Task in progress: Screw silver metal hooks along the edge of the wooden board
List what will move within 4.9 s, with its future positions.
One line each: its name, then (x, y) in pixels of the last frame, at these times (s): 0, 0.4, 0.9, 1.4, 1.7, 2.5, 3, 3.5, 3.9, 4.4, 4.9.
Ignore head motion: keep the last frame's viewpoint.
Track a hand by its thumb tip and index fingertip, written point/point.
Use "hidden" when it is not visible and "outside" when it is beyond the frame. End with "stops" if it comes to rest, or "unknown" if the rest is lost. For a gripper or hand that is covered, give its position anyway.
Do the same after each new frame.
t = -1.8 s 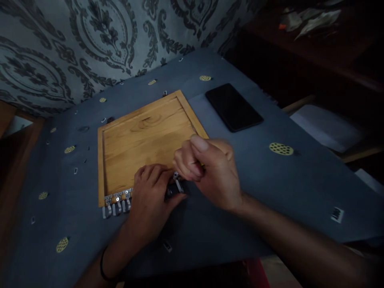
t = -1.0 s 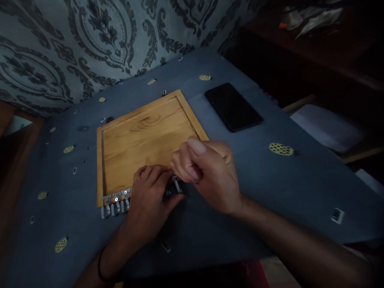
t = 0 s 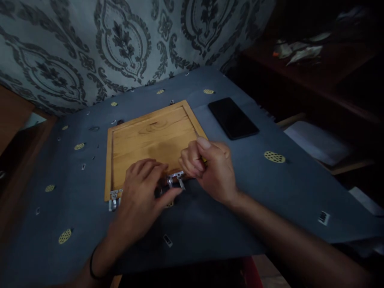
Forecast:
yellow and black screwdriver: (203, 161) (192, 167) (172, 186) (173, 183) (174, 183) (193, 168) hidden hidden hidden hidden hidden
left hand: (178, 185)/(169, 168) (108, 175)/(111, 169) (88, 163)/(88, 160) (98, 157)/(94, 153) (96, 158)/(95, 158) (149, 165)/(150, 166) (181, 170)/(181, 174) (180, 170)/(181, 175) (183, 173)/(182, 175) unknown
right hand: (197, 131)/(204, 172) (182, 143)/(201, 175) (165, 141)/(186, 170) (168, 142)/(189, 171) (172, 139)/(192, 170) (184, 140)/(199, 171) (194, 134)/(200, 171) stops

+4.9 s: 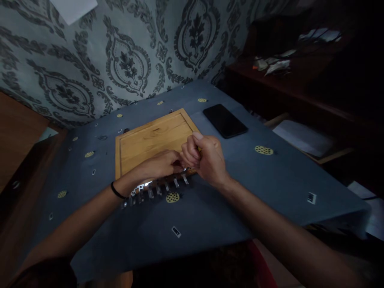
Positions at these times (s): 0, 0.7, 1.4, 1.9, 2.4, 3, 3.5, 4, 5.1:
yellow and black screwdriver: hidden (193, 158) (192, 157) (190, 162) (175, 166) (175, 165) (172, 159) (171, 157) (178, 155)
right hand: (190, 126)/(200, 159) (188, 129)/(200, 158) (184, 131)/(200, 159) (193, 123)/(208, 157) (170, 130)/(191, 158) (171, 133)/(184, 158) (167, 142)/(168, 147) (168, 146)/(168, 143) (170, 139)/(188, 137)

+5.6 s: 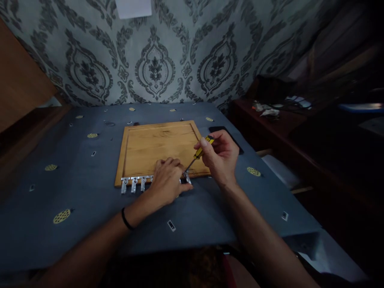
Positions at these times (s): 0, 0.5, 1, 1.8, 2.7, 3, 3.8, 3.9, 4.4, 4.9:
right hand: (199, 138)/(209, 141) (204, 135)/(210, 140) (206, 134)/(211, 140) (210, 133)/(213, 140) (211, 133)/(213, 140) (209, 134)/(211, 141) (203, 138)/(206, 143) (204, 138)/(203, 140) (197, 143)/(205, 142) (195, 144)/(202, 145)

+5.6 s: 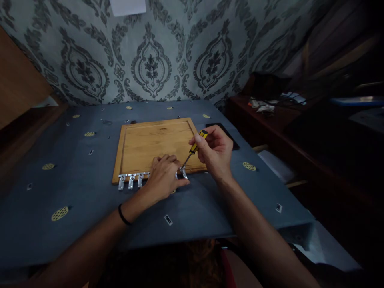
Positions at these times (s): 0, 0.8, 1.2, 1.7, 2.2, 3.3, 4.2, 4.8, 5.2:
right hand: (194, 134)/(202, 137) (187, 141)/(198, 139) (199, 130)/(196, 132) (191, 135)/(191, 135) (184, 143)/(199, 140) (189, 137)/(198, 136) (182, 142)/(187, 141) (191, 133)/(205, 138) (185, 137)/(199, 141)

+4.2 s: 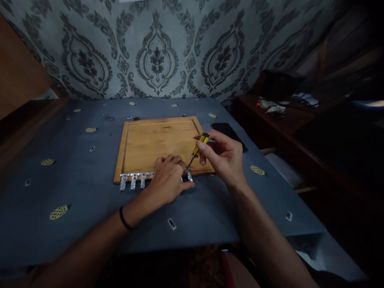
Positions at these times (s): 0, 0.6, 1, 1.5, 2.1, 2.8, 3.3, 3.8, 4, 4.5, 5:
yellow and black screwdriver: (197, 151) (206, 148) (202, 150) (200, 151) (206, 150) (201, 153) (200, 152) (200, 152) (200, 153) (206, 151) (204, 151)
right hand: (192, 143)/(196, 141) (202, 134)/(216, 139) (195, 138)/(209, 142) (192, 145)/(199, 139) (199, 140)/(215, 141) (193, 144)/(207, 144) (197, 144)/(199, 144) (192, 146)/(205, 146) (192, 146)/(205, 144) (200, 138)/(214, 143) (196, 140)/(209, 145)

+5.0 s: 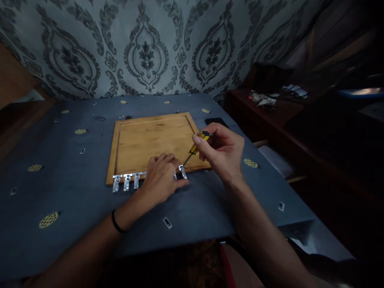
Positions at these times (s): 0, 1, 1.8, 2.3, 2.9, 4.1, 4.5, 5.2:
right hand: (186, 137)/(200, 141) (183, 141)/(195, 141) (182, 146)/(199, 140) (187, 139)/(206, 137) (182, 144)/(201, 139) (179, 147)/(198, 141) (186, 143)/(187, 138) (192, 134)/(206, 136)

